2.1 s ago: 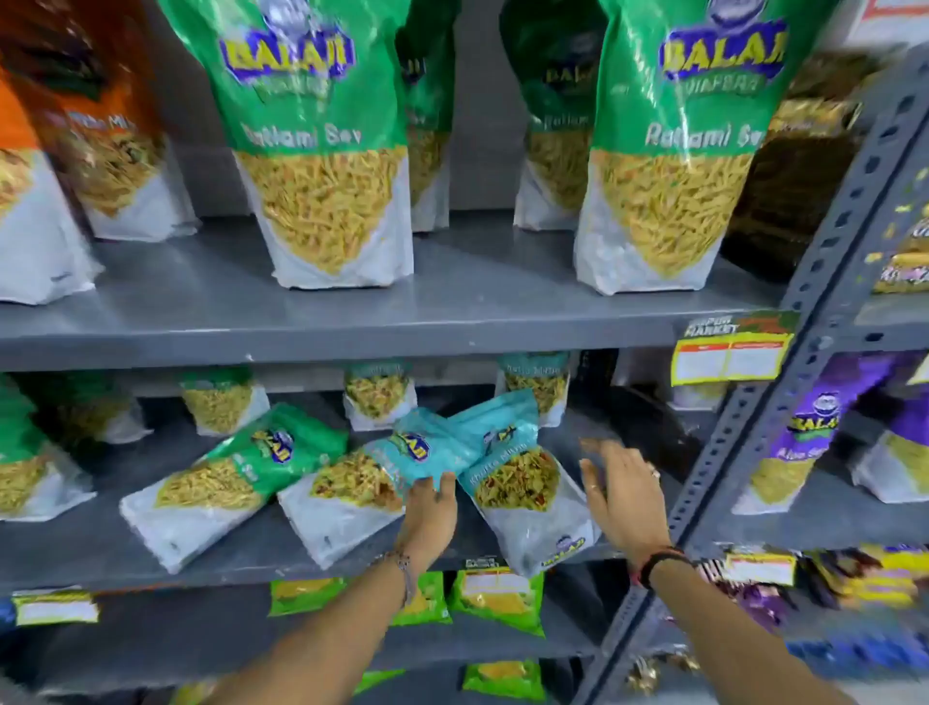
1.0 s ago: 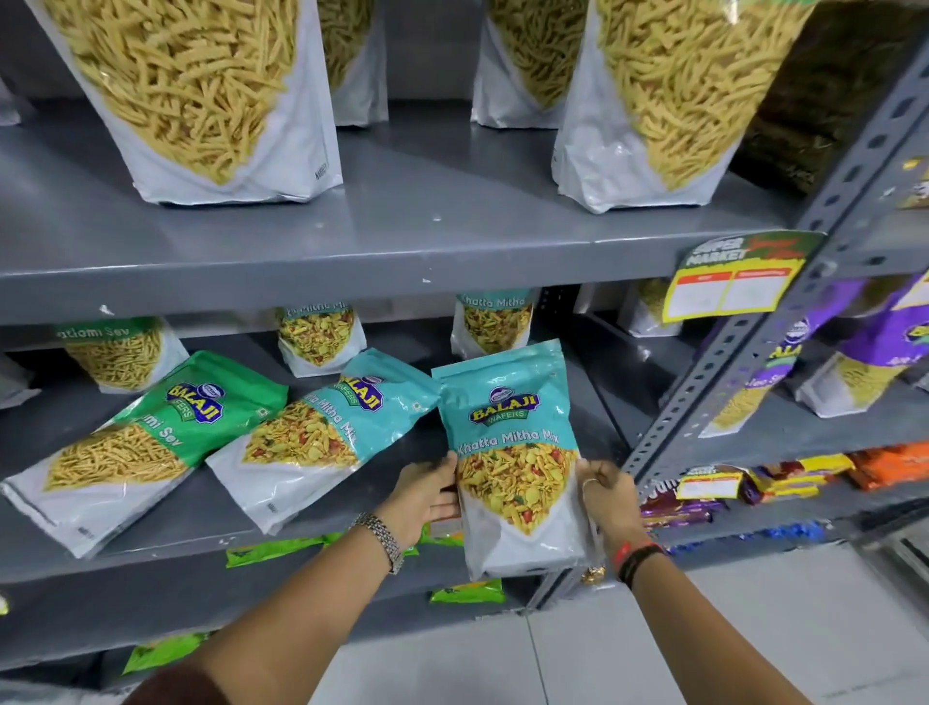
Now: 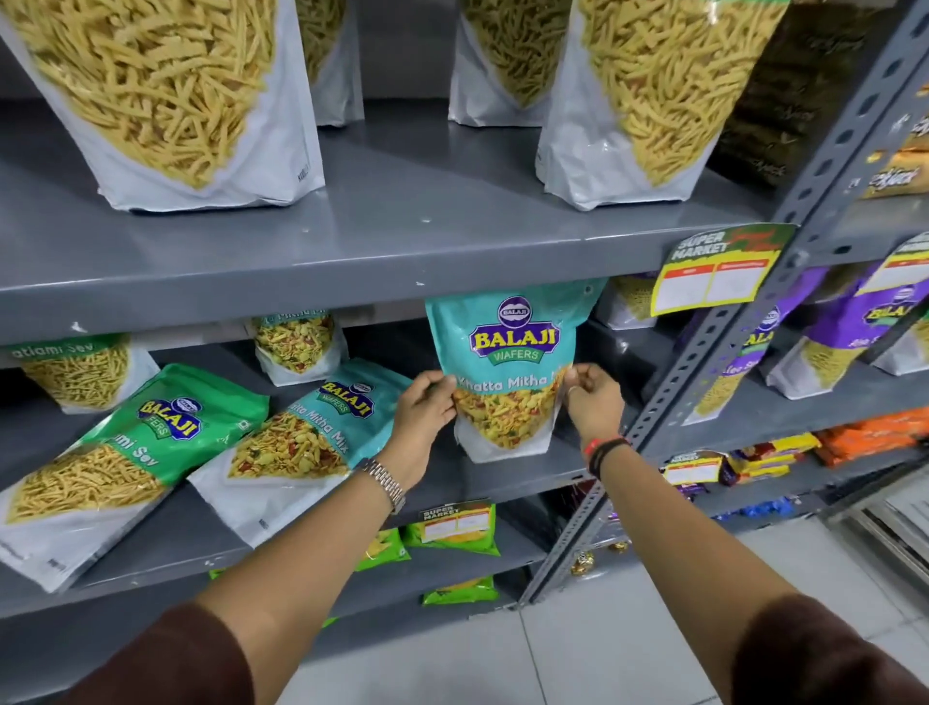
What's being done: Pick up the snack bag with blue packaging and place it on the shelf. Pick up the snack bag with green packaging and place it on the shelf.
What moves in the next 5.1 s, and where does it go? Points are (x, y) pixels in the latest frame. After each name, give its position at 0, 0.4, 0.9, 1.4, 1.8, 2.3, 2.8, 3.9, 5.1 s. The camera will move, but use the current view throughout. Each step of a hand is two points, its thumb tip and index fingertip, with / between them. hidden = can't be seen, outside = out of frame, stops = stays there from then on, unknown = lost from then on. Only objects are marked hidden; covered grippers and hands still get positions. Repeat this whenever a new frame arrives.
blue Balaji Khatta Mitha snack bag: (302, 448) (302, 448) (302, 448) (309, 446) (342, 489) (399, 495) (346, 433) (316, 388) (316, 388)
green Balaji Ratlami Sev snack bag: (123, 468) (123, 468) (123, 468) (123, 468) (123, 468) (123, 468) (123, 468) (125, 467) (62, 491)
left hand: (456, 379)/(455, 380) (453, 376)/(455, 372) (263, 405)/(274, 400) (269, 414)/(256, 428) (290, 503)/(292, 500) (326, 541)/(326, 520) (281, 481)/(277, 476) (72, 438)/(61, 466) outside
right hand: (572, 377)/(564, 377) (556, 376)/(553, 380) (411, 462)/(405, 462) (360, 464)/(358, 466) (410, 483)/(415, 486) (469, 460)/(473, 467) (419, 425)/(423, 421) (216, 479)/(207, 480) (125, 496)/(123, 491)

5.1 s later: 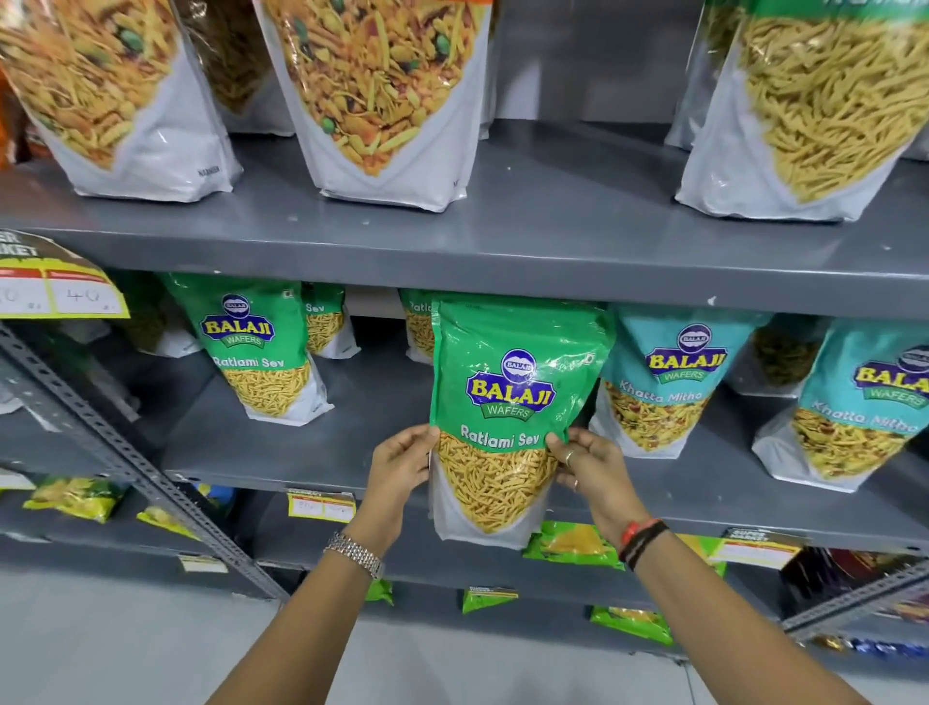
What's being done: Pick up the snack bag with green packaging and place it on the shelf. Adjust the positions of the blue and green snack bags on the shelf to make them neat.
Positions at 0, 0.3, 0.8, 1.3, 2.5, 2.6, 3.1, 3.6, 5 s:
blue Balaji Khatta Mitha snack bag: (668, 381) (668, 381) (668, 381) (668, 381) (668, 381) (668, 381) (657, 384) (627, 388) (627, 388)
green Balaji Ratlami Sev snack bag: (505, 419) (443, 373) (425, 368) stops
left hand: (438, 431)/(445, 430) (387, 378)/(393, 379) (382, 417)/(391, 416) (626, 454)/(638, 458) (695, 450)/(699, 447) (649, 453)/(664, 456) (619, 391)/(638, 394) (560, 401)/(546, 409) (315, 405)/(333, 406)
right hand: (547, 435)/(548, 431) (485, 388)/(481, 371) (513, 404)/(509, 387) (817, 509)/(813, 494) (804, 470)/(783, 469) (770, 451)/(750, 452) (705, 407)/(693, 404) (676, 433)/(661, 442) (459, 442)/(447, 439)

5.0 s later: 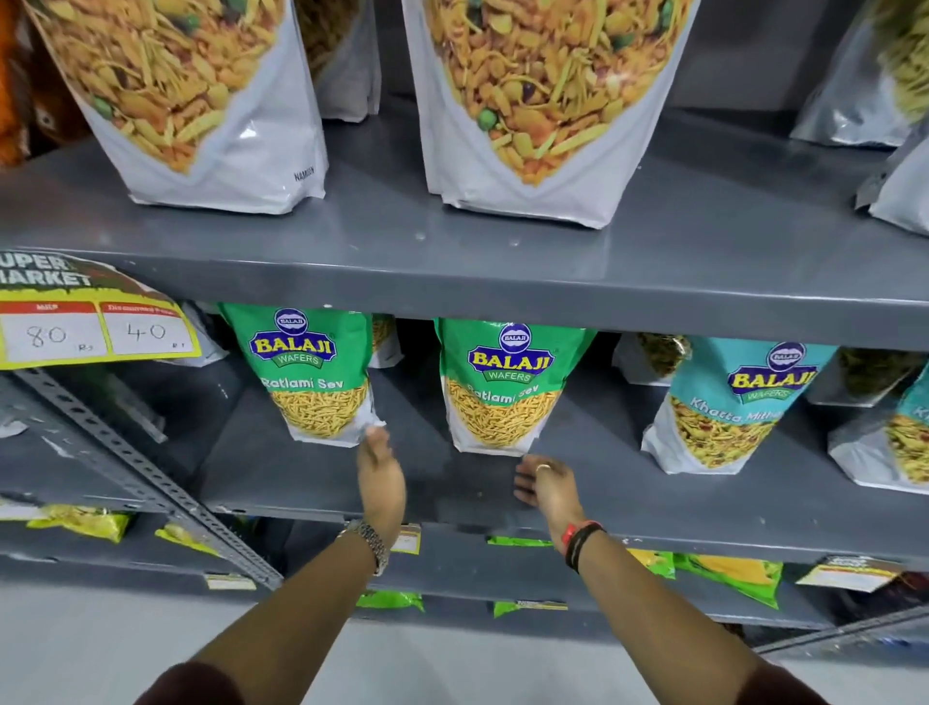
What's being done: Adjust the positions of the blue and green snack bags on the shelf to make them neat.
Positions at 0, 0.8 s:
left hand: (377, 429)/(396, 429) (234, 375)/(280, 380)
right hand: (535, 467)/(522, 464) (363, 410)/(357, 387)

